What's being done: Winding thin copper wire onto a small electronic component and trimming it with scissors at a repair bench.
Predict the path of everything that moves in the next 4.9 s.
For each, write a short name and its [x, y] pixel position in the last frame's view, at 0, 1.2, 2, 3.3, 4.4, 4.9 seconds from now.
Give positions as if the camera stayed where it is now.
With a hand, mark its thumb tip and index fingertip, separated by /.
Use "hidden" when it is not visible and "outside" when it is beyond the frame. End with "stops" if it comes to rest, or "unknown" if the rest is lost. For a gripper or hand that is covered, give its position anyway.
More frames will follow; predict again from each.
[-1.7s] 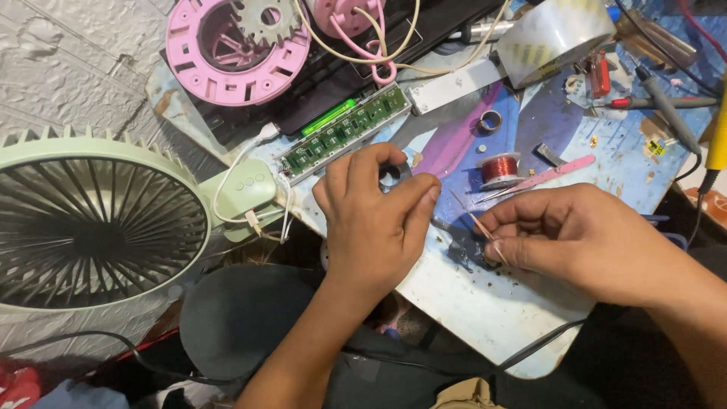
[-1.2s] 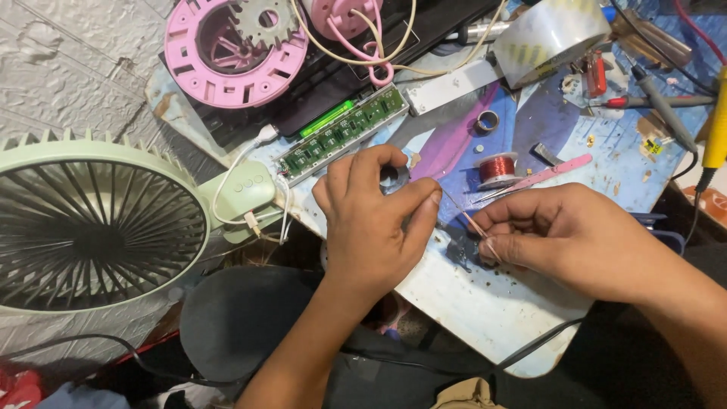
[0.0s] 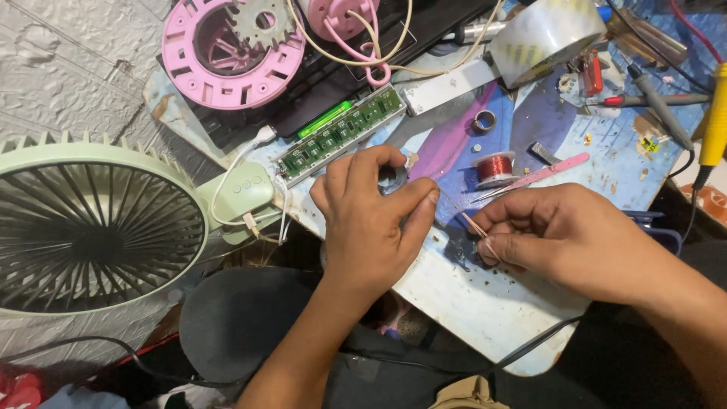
small metal scissors: [473, 224] [455, 214] stops
right hand: [483, 244]/[466, 238] [450, 199]/[451, 176] [450, 189]/[450, 182] [452, 193]/[451, 184] stops

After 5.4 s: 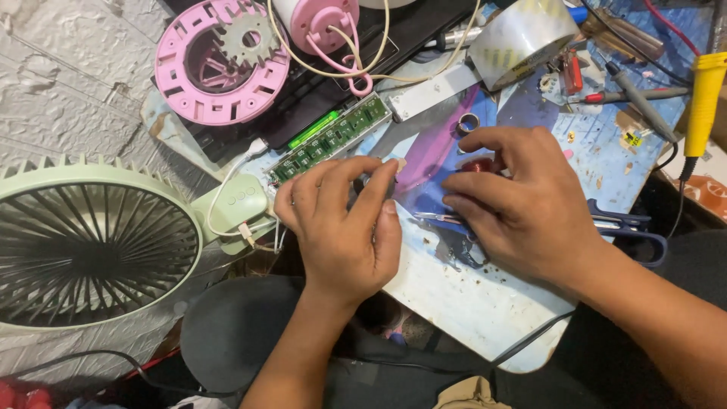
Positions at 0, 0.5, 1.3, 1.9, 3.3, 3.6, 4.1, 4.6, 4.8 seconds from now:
small metal scissors: [445, 218] [445, 218] [445, 218] [469, 231] [542, 332] [567, 350] [597, 371] [551, 384] [544, 383]
left hand: [382, 200]/[395, 165] [423, 223]/[408, 215] [481, 261]/[471, 269] [450, 225]/[447, 223] [531, 350]/[531, 330] [472, 303]/[472, 286] [545, 373]/[527, 350] [536, 343]/[544, 307] [529, 338]/[553, 319]
right hand: [443, 194]/[446, 186] [569, 187]/[563, 176] [589, 313]/[578, 305] [553, 274]/[550, 268] [525, 344]/[519, 311] [564, 341]/[563, 312] outside/[584, 367] outside/[532, 396] outside/[523, 391]

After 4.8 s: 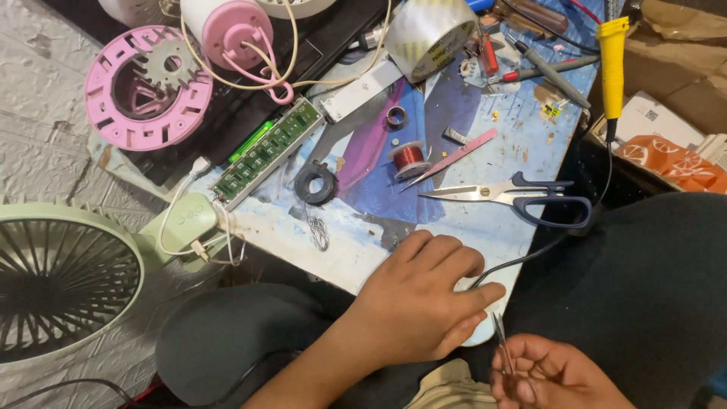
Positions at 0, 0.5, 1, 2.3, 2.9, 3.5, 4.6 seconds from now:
small metal scissors: [507, 356] [517, 352] [504, 350] [507, 335] [505, 330] stops
left hand: [476, 314]/[491, 292] [489, 311]/[484, 306] [488, 299]/[492, 283] [488, 302]/[482, 292] [506, 327]/[494, 286] [483, 300]/[499, 282] [477, 286]/[480, 282]
right hand: [515, 380]/[494, 366] [525, 379]/[503, 360] [514, 372]/[493, 359] [511, 356]/[493, 340] [509, 358]/[494, 340] [510, 357]/[494, 336] [507, 352]/[499, 323]

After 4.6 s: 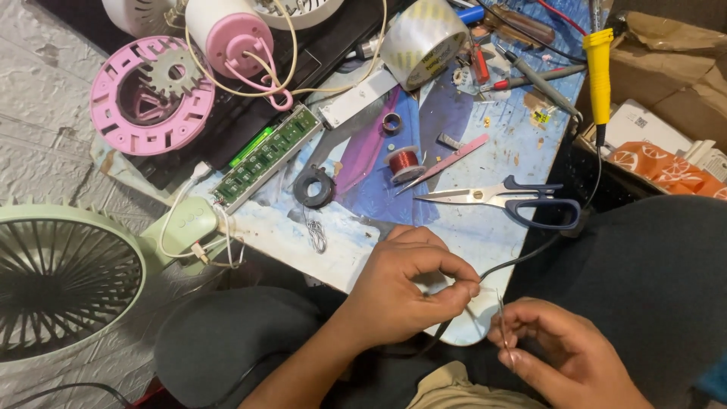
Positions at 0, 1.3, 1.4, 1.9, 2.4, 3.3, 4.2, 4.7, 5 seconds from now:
small metal scissors: [503, 329] [497, 307] [497, 299] [501, 294] [490, 291] [466, 239] [448, 248] hidden hidden
left hand: [473, 288]/[476, 284] [452, 277]/[459, 271] [443, 270]/[463, 254] [445, 261]/[452, 259] [469, 284]/[472, 268] [426, 240]/[435, 237] [409, 242]/[416, 228] [392, 236]/[399, 222] [334, 208]/[334, 193]
right hand: [504, 354]/[496, 326] [504, 331]/[495, 306] [504, 325]/[495, 300] [509, 322]/[502, 298] [500, 315]/[494, 291] [490, 265]/[483, 243] [413, 248]/[411, 240] [420, 236]/[421, 246] [432, 225]/[430, 235]

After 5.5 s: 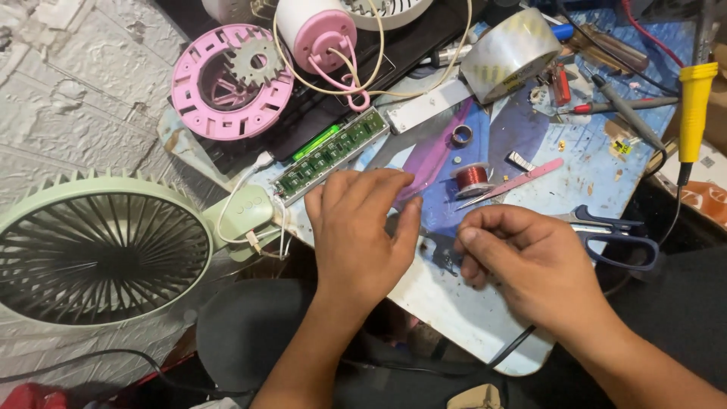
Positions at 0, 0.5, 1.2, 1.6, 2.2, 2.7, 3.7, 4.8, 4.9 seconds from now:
thin copper wire strand: [445, 235] [421, 198] [416, 196] [415, 196] [416, 197] [414, 200] stops
left hand: [414, 200]/[412, 183] [406, 197]/[413, 196] [402, 200]/[410, 199] [404, 202]/[410, 200] [408, 203]/[411, 201] [406, 203]/[407, 209] [407, 208]/[411, 210] [404, 208]/[405, 216] [403, 208]/[406, 215]
right hand: [466, 233]/[461, 234] [429, 200]/[422, 212] [424, 193]/[416, 204] [423, 194]/[416, 203] [423, 198]/[416, 205] [420, 201]/[414, 207] stops

